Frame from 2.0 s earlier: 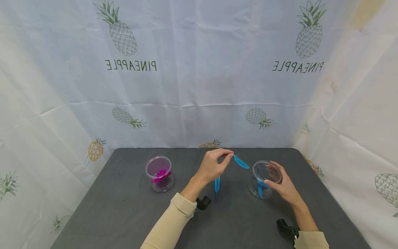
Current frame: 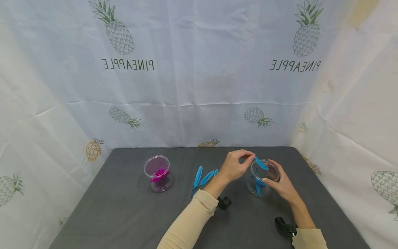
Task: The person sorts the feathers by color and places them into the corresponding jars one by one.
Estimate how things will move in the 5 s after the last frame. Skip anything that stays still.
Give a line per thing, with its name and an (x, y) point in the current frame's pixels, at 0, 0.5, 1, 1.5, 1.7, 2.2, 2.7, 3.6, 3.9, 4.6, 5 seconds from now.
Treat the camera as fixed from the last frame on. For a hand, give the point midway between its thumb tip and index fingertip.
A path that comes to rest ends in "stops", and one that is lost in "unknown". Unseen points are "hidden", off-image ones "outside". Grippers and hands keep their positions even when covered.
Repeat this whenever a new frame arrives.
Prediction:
blue feather: (261, 165) (261, 170) (259, 174) (258, 178) (258, 185) (258, 185) (258, 185) hidden hidden hidden hidden
blue feather: (216, 173) (216, 173) (216, 173) (216, 173) (216, 173) (216, 173) (216, 173) (216, 173) (216, 173) (216, 173) (217, 182)
left hand: (257, 158) (258, 164) (259, 168) (259, 170) (260, 170) (256, 168) (244, 166) (227, 171) (224, 175) (219, 185) (219, 188)

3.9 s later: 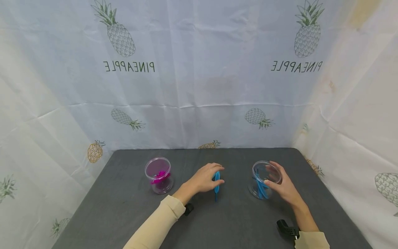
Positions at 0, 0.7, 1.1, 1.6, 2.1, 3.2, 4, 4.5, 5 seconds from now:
blue feather: (217, 185) (217, 185) (216, 184) (216, 183) (217, 181) (219, 180) (228, 173) (232, 169) (243, 167)
left hand: (225, 177) (220, 187) (220, 190) (220, 192) (221, 190) (221, 175) (222, 166) (225, 163) (232, 159)

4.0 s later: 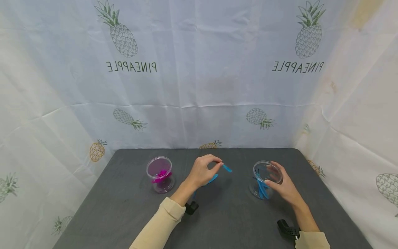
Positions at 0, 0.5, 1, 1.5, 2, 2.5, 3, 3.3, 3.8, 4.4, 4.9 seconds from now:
blue feather: (227, 168) (233, 164) (242, 161) (248, 160) (253, 162) (258, 166) (260, 170) (259, 173) (261, 176) (262, 178) (261, 180)
left hand: (223, 166) (226, 162) (232, 159) (236, 157) (243, 158) (251, 160) (256, 164) (256, 167) (257, 172) stops

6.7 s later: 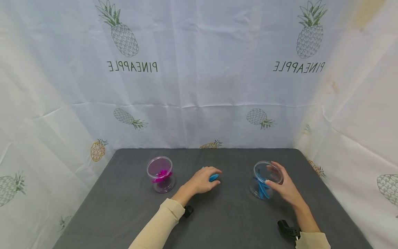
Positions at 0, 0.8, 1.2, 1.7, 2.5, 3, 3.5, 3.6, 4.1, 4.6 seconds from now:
blue feather: (213, 178) (212, 181) (212, 182) (212, 183) (215, 182) (215, 181) (215, 179) (216, 178) (224, 173) (233, 169)
left hand: (221, 179) (218, 184) (216, 186) (216, 193) (219, 187) (220, 178) (223, 173) (224, 172) (229, 168) (234, 164)

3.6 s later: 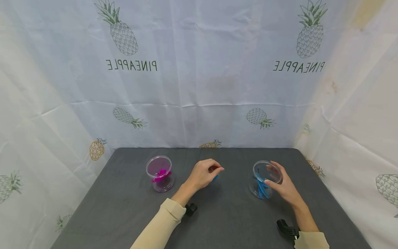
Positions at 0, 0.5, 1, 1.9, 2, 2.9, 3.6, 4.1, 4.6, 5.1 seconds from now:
blue feather: (215, 178) (224, 173) (233, 169) (251, 165) (252, 165) (259, 173) (261, 176) (262, 177) (260, 180) hidden
left hand: (223, 172) (229, 168) (234, 163) (245, 157) (246, 157) (253, 165) (257, 170) (258, 173) (256, 173) (245, 172)

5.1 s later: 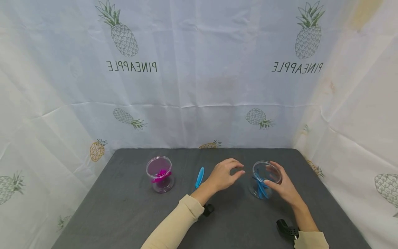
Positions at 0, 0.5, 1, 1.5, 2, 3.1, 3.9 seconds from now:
left hand: (245, 172) (229, 171) (215, 174) (207, 179) (205, 184) (201, 191) (206, 184)

